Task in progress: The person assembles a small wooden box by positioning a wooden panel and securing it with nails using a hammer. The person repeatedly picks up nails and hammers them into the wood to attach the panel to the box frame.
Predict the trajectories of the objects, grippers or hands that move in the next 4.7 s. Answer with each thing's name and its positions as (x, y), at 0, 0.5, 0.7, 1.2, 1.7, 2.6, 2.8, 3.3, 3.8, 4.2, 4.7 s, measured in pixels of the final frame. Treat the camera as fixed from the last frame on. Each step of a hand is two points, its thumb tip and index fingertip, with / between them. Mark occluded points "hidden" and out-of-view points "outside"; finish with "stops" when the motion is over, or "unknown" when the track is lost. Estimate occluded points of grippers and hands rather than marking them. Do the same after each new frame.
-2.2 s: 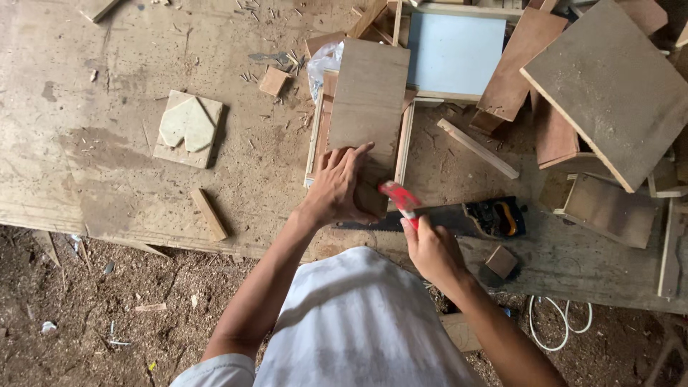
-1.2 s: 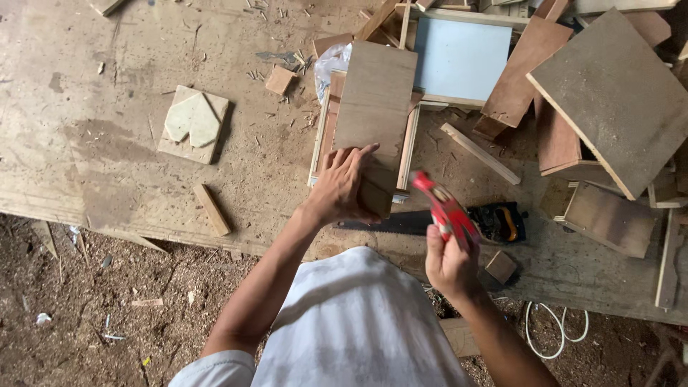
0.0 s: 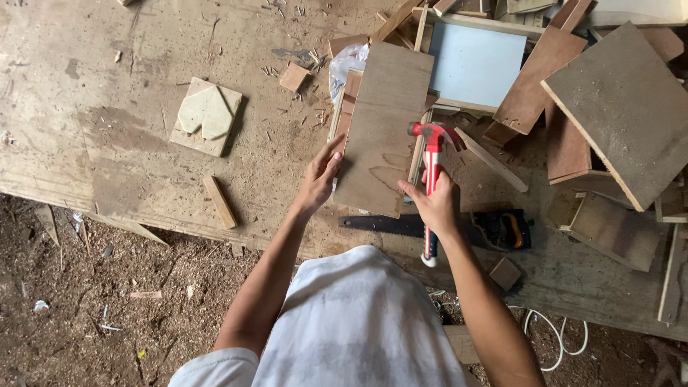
red claw hammer: (432, 172) (428, 169) (443, 164) (411, 137) (392, 135) (388, 138) (400, 132) (429, 156) (424, 167) stops
small metal nail: hidden hidden hidden hidden hidden hidden (336, 126) (387, 169) (384, 171) (367, 168) (369, 181)
left hand: (337, 156)/(340, 138) (340, 154)/(350, 139) (341, 161)/(356, 151) (324, 143)/(328, 140) (309, 131)/(310, 126) (323, 99)/(325, 99) (349, 122)/(348, 121) (375, 177)/(382, 167) (379, 173)/(380, 167) (362, 171)/(367, 166) (363, 186)/(370, 178)
right hand: (400, 183)/(421, 177) (402, 179)/(410, 167) (420, 167)/(430, 163) (391, 142)/(400, 150) (373, 146)/(385, 151) (367, 151)/(379, 154) (371, 147)/(382, 148) (398, 166)/(412, 167) (392, 176)/(410, 177) (390, 173)/(407, 175) (395, 177)/(413, 179)

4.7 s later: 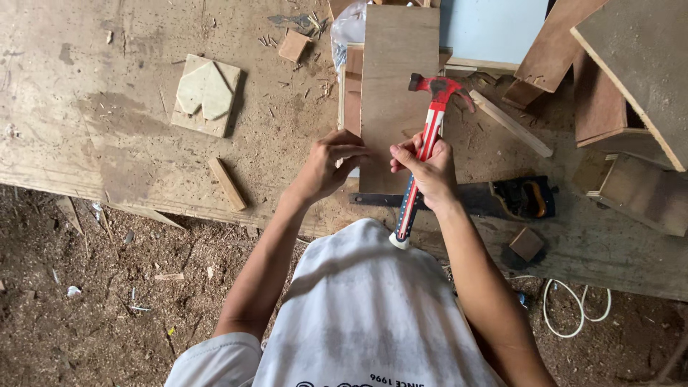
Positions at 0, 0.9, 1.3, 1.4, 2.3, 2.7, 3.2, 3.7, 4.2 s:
red claw hammer: (428, 138) (431, 134) (429, 137) (430, 136) (434, 146) (409, 154) (400, 172) (396, 173) (394, 175)
left hand: (361, 159)/(368, 151) (359, 160)/(363, 153) (361, 162)/(366, 157) (361, 162)/(366, 157) (357, 157)/(358, 160) (357, 157)/(355, 132) stops
right hand: (395, 148)/(415, 148) (397, 147)/(415, 147) (407, 141)/(410, 153) (411, 141)/(413, 155) (408, 162)/(419, 171) (406, 171)/(418, 192) (399, 185)/(411, 192) (396, 189)/(410, 198) (392, 189)/(405, 197)

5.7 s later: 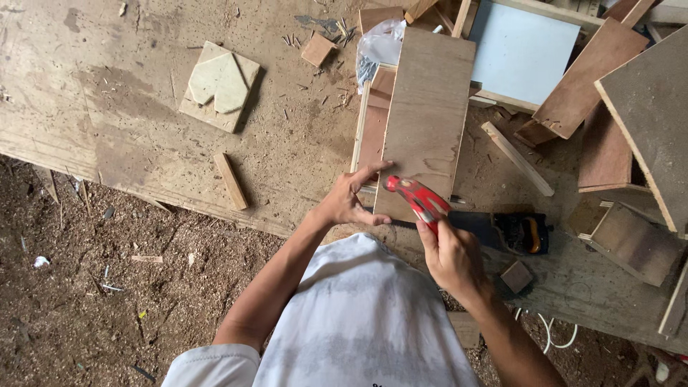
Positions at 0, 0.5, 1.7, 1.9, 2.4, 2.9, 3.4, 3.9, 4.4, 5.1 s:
red claw hammer: (424, 207) (428, 215) (439, 236) (414, 210) (438, 241) (406, 208) (452, 240) (432, 245) (428, 225) (426, 160)
wooden box with plywood panel: (421, 127) (417, 136) (413, 136) (412, 140) (412, 140) (411, 141) (411, 140) (412, 143) (409, 145) (414, 141)
left hand: (387, 224)/(388, 162) (385, 229)/(387, 166) (379, 230)/(381, 164) (383, 233)/(384, 165) (381, 233)/(382, 168) (380, 235)/(380, 167) (378, 235)/(368, 153) (381, 236)/(371, 154) stops
right hand: (422, 222)/(425, 219) (420, 230)/(421, 236) (423, 251)/(427, 234) (412, 230)/(417, 238) (421, 256)/(425, 240) (408, 230)/(416, 236) (431, 266)/(434, 250) (420, 267)/(423, 249) (415, 241)/(417, 232) (418, 154)/(418, 176)

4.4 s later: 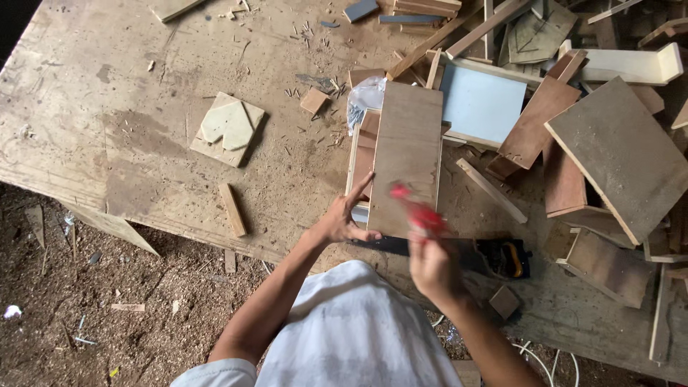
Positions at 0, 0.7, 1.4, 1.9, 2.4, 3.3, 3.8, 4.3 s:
red claw hammer: (421, 218) (416, 172) (397, 139) (390, 144) (387, 147) (385, 147) (432, 130) (447, 178)
small metal nail: hidden hidden hidden hidden hidden hidden (393, 134) (402, 187)
left hand: (380, 237)/(371, 169) (381, 235)/(373, 169) (312, 153)/(315, 149) (313, 112)/(311, 112) (317, 107)/(320, 106) (327, 108)/(323, 113) (379, 138)/(379, 127) (397, 194)/(398, 182)
right hand: (411, 231)/(411, 227) (409, 166)/(409, 186) (388, 142)/(390, 153) (383, 152)/(391, 163) (377, 155)/(389, 164) (377, 156)/(388, 166) (402, 142)/(419, 143) (413, 185)/(432, 191)

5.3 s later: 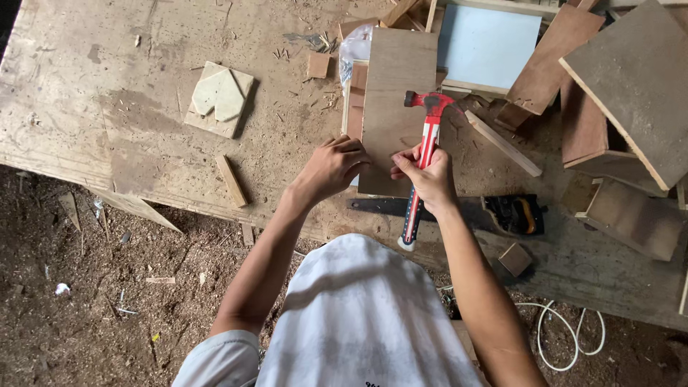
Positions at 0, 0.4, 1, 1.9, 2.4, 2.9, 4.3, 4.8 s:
red claw hammer: (427, 147) (425, 146) (407, 179) (418, 171) (416, 177) (407, 185) (420, 188) (403, 182)
left hand: (365, 168)/(366, 163) (366, 167)/(368, 164) (365, 169)/(368, 164) (377, 202)/(358, 131) stops
right hand: (398, 157)/(411, 159) (404, 148)/(409, 162) (407, 194)/(414, 191) (416, 186)/(426, 196) (415, 195)/(418, 186) (408, 201)/(414, 203) (408, 199)/(411, 195) (403, 197)/(413, 204)

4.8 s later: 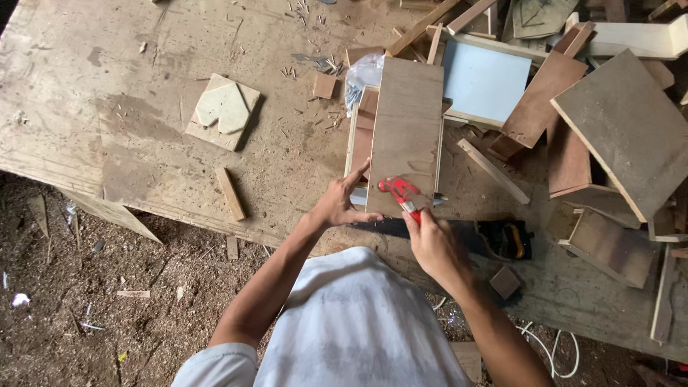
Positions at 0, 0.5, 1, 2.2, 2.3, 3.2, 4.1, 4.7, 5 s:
red claw hammer: (406, 203) (435, 207) (401, 203) (408, 202) (392, 203) (456, 195) (449, 190) (410, 190) (384, 199)
wooden box with plywood panel: (401, 141) (401, 140) (402, 141) (382, 148) (376, 150) (349, 161) (339, 174) (328, 192) (331, 185)
left hand: (377, 222)/(365, 158) (376, 221)/(364, 159) (380, 222)/(368, 155) (335, 175)/(339, 170) (326, 163)/(325, 168) (346, 197)/(343, 123) (362, 177)/(357, 137) (353, 166)/(344, 142) (352, 166)/(347, 142)
right hand: (407, 217)/(415, 224) (425, 220)/(426, 213) (406, 214)/(414, 224) (402, 203)/(404, 220) (387, 207)/(394, 223) (443, 190)/(431, 191) (434, 190)/(432, 187) (406, 203)/(407, 213) (386, 214)/(395, 222)

